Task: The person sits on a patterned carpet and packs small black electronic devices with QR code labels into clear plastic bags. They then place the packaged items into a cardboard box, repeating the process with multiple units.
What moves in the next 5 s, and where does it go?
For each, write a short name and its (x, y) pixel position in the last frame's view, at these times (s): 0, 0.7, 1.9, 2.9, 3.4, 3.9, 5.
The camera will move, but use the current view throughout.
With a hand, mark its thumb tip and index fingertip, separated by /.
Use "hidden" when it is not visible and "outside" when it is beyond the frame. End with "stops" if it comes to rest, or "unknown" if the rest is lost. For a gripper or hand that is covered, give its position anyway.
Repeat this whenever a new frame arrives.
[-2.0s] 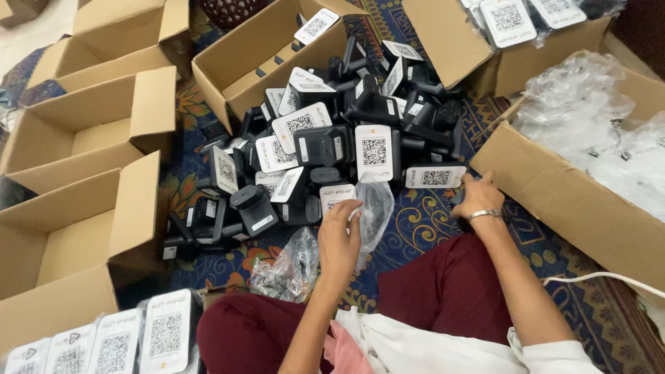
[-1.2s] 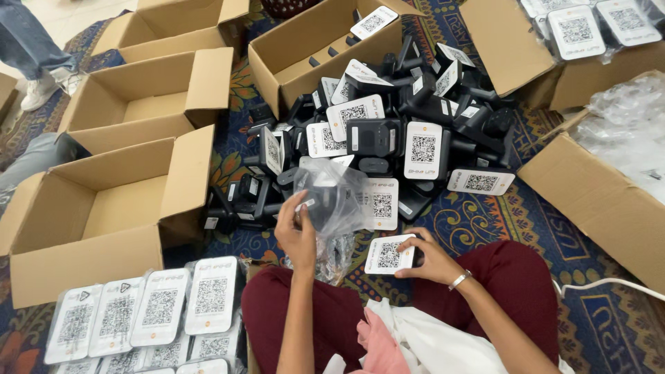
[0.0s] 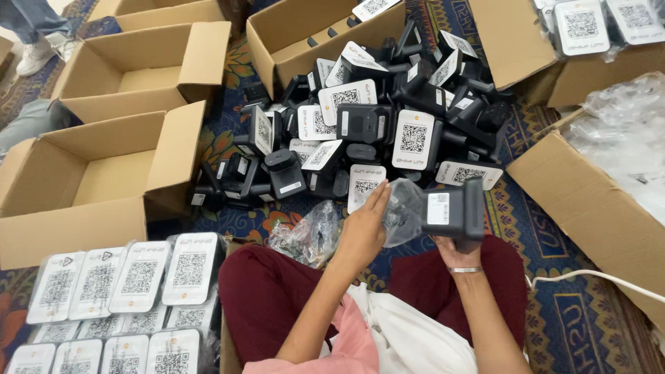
black QR code device: (455, 213) (402, 223) (370, 249) (370, 265) (370, 260) (374, 258) (374, 242)
clear plastic bag: (401, 212) (355, 220) (380, 233) (368, 246) (371, 237) (373, 245) (374, 239)
left hand: (373, 225)/(386, 185) (379, 236)/(391, 196) (398, 240)/(382, 207) (332, 235)/(336, 221) (310, 222)/(306, 193) (353, 217)/(356, 211) (368, 221)/(360, 218)
right hand: (473, 209)/(454, 212) (434, 214)/(423, 215) (381, 236)/(388, 230) (400, 219)/(403, 216) (424, 190)/(434, 174) (392, 226)/(380, 218) (395, 210)/(392, 206)

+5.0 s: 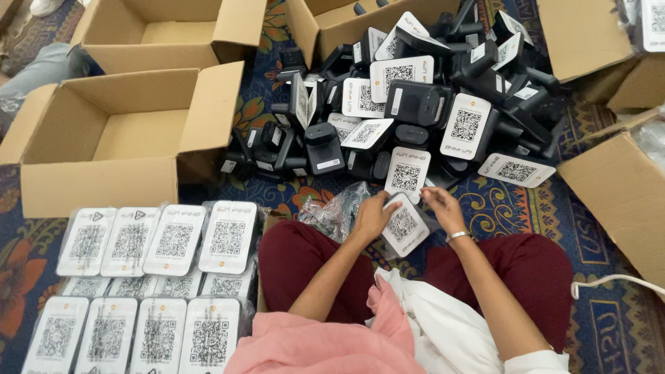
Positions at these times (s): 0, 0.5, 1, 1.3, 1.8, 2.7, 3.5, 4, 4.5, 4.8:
black QR code device: (403, 225) (288, 223) (208, 329) (206, 333) (197, 324) (203, 310) (206, 318) (208, 320) (206, 327) (206, 327)
clear plastic bag: (403, 222) (287, 228) (206, 332) (204, 336) (196, 327) (203, 312) (206, 320) (209, 323) (207, 329) (207, 329)
clear plastic bag: (332, 213) (332, 213) (332, 213) (332, 213) (332, 213) (332, 213) (332, 213) (332, 213) (329, 220) (376, 209)
left hand: (400, 203)/(390, 199) (266, 189)/(276, 199) (184, 299)/(182, 310) (180, 299)/(176, 305) (174, 294)/(167, 304) (177, 282)/(171, 277) (186, 290)/(179, 277) (203, 268)/(182, 249) (360, 189)/(353, 174) (348, 192)/(329, 188)
right hand: (425, 195)/(422, 190) (316, 268)/(303, 203) (233, 369)/(209, 308) outside/(203, 314) (228, 358)/(194, 307) (247, 331)/(194, 304) (241, 350)/(195, 305) (252, 315)/(238, 275) (355, 231)/(362, 228) (396, 202)/(395, 203)

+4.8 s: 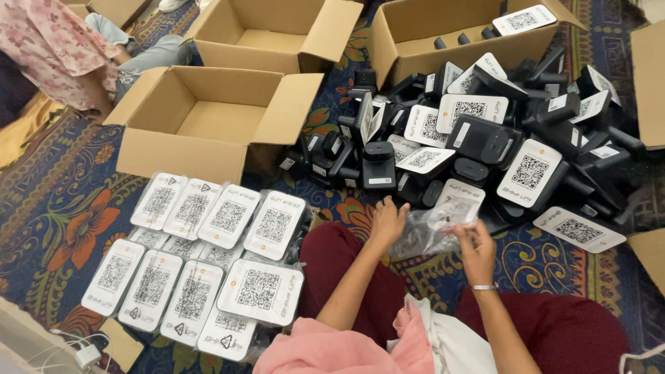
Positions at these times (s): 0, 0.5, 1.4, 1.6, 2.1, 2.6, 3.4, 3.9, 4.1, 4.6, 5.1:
black QR code device: (457, 204) (457, 204) (457, 204) (457, 204) (457, 204) (457, 204) (461, 204) (466, 205) (465, 218) (483, 236) (514, 240)
clear plastic bag: (434, 229) (452, 232) (457, 229) (459, 229) (452, 219) (418, 206) (388, 171) (411, 190) (409, 191) (410, 195) (432, 214)
left hand: (407, 206)/(388, 198) (411, 207)/(410, 206) (398, 187)/(396, 191) (399, 187)/(398, 191) (420, 194)/(403, 180) (451, 249)/(453, 229) (386, 186)/(383, 167) (417, 204)/(422, 182) (417, 206)/(423, 183) (415, 209)/(422, 185) (434, 225)/(453, 193)
right hand: (459, 227)/(457, 227) (483, 234)/(469, 224) (504, 235)/(496, 213) (506, 231)/(511, 209) (499, 237)/(494, 214) (496, 247)/(479, 215) (457, 228)/(489, 223) (438, 222)/(490, 214) (445, 244)/(489, 224) (502, 242)/(505, 240) (559, 241)/(534, 225)

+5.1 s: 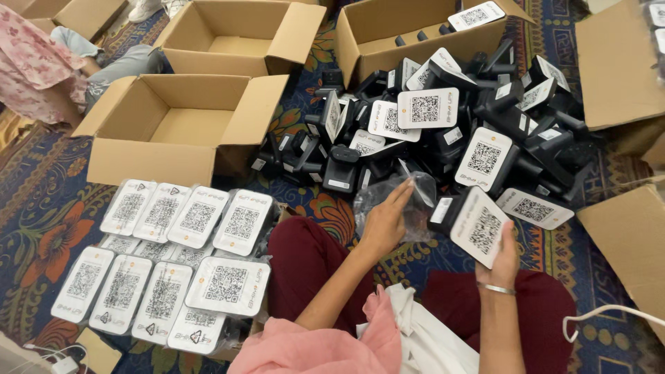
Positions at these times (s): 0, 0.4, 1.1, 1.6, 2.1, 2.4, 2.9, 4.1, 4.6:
black QR code device: (474, 225) (454, 229) (406, 233) (393, 248) (406, 256) (409, 257) (401, 257) (408, 213) (294, 210)
clear plastic bag: (393, 206) (412, 237) (405, 237) (406, 236) (412, 240) (421, 235) (407, 241) (408, 216) (293, 214)
left hand: (396, 217)/(411, 184) (410, 221)/(432, 192) (444, 270)/(464, 231) (428, 255)/(422, 213) (392, 207)/(399, 197) (387, 182)/(391, 170) (407, 217)/(410, 211) (391, 196)/(384, 201) (259, 194)/(263, 197)
right hand: (512, 223)/(491, 210) (491, 224)/(473, 221) (441, 235)/(436, 238) (419, 238)/(420, 231) (448, 244)/(438, 231) (471, 223)/(476, 219) (428, 236)/(422, 227) (415, 232)/(432, 200) (295, 244)/(297, 196)

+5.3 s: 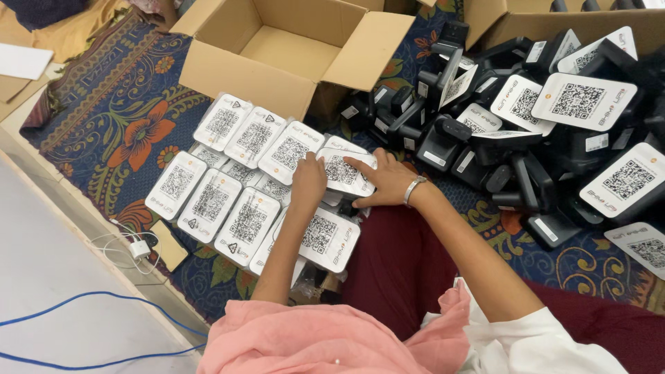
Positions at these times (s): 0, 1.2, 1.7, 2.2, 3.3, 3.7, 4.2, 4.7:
black QR code device: (325, 238) (325, 238) (325, 238) (325, 238) (325, 238) (325, 238) (314, 209) (232, 179)
clear plastic bag: (325, 240) (325, 240) (325, 240) (325, 240) (325, 240) (325, 240) (314, 210) (232, 181)
black QR code device: (346, 171) (344, 168) (343, 161) (357, 150) (358, 161) (350, 155) (339, 156) (268, 122)
clear plastic bag: (346, 173) (346, 168) (349, 156) (362, 147) (361, 159) (350, 154) (338, 152) (270, 116)
cardboard box of bagged devices: (260, 189) (260, 189) (260, 189) (260, 189) (260, 189) (260, 189) (262, 176) (200, 150)
left hand: (321, 159)/(313, 161) (316, 165)/(309, 155) (313, 157)/(310, 151) (346, 166)/(342, 133) (336, 186)/(324, 149) (381, 233)/(386, 213) (358, 228)/(358, 225) (264, 191)/(265, 185)
right hand: (354, 207)/(344, 159) (357, 219)/(346, 149) (359, 214)/(346, 139) (372, 194)/(362, 131) (361, 179)/(382, 149) (359, 171)/(381, 156) (346, 179)/(368, 168) (267, 162)/(299, 136)

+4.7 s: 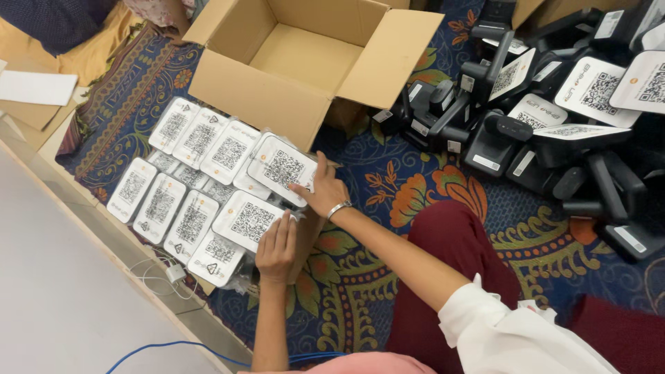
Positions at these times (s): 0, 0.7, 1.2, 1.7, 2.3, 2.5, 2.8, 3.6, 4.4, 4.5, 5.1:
black QR code device: (253, 222) (248, 238) (248, 238) hidden hidden hidden hidden hidden hidden hidden hidden
clear plastic bag: (253, 224) (248, 240) (248, 240) hidden hidden hidden hidden hidden hidden hidden hidden
black QR code device: (284, 170) (288, 178) (313, 219) hidden hidden hidden hidden hidden hidden hidden hidden
clear plastic bag: (284, 172) (288, 181) (313, 222) hidden hidden hidden hidden hidden hidden hidden hidden
cardboard box of bagged devices: (216, 195) (211, 216) stops
cardboard box with a few devices: (577, 10) (577, 10) (577, 10) (577, 10) (577, 10) (577, 10) outside outside outside outside hidden
left hand: (289, 225)/(290, 218) (313, 197)/(299, 175) (434, 56)/(422, 52) outside outside (655, 37)/outside outside outside outside outside (659, 190)/outside
right hand: (289, 189)/(322, 155) (321, 194)/(327, 166) (372, 323)/(391, 286) outside outside outside outside outside (629, 68)/outside (636, 59)/outside outside

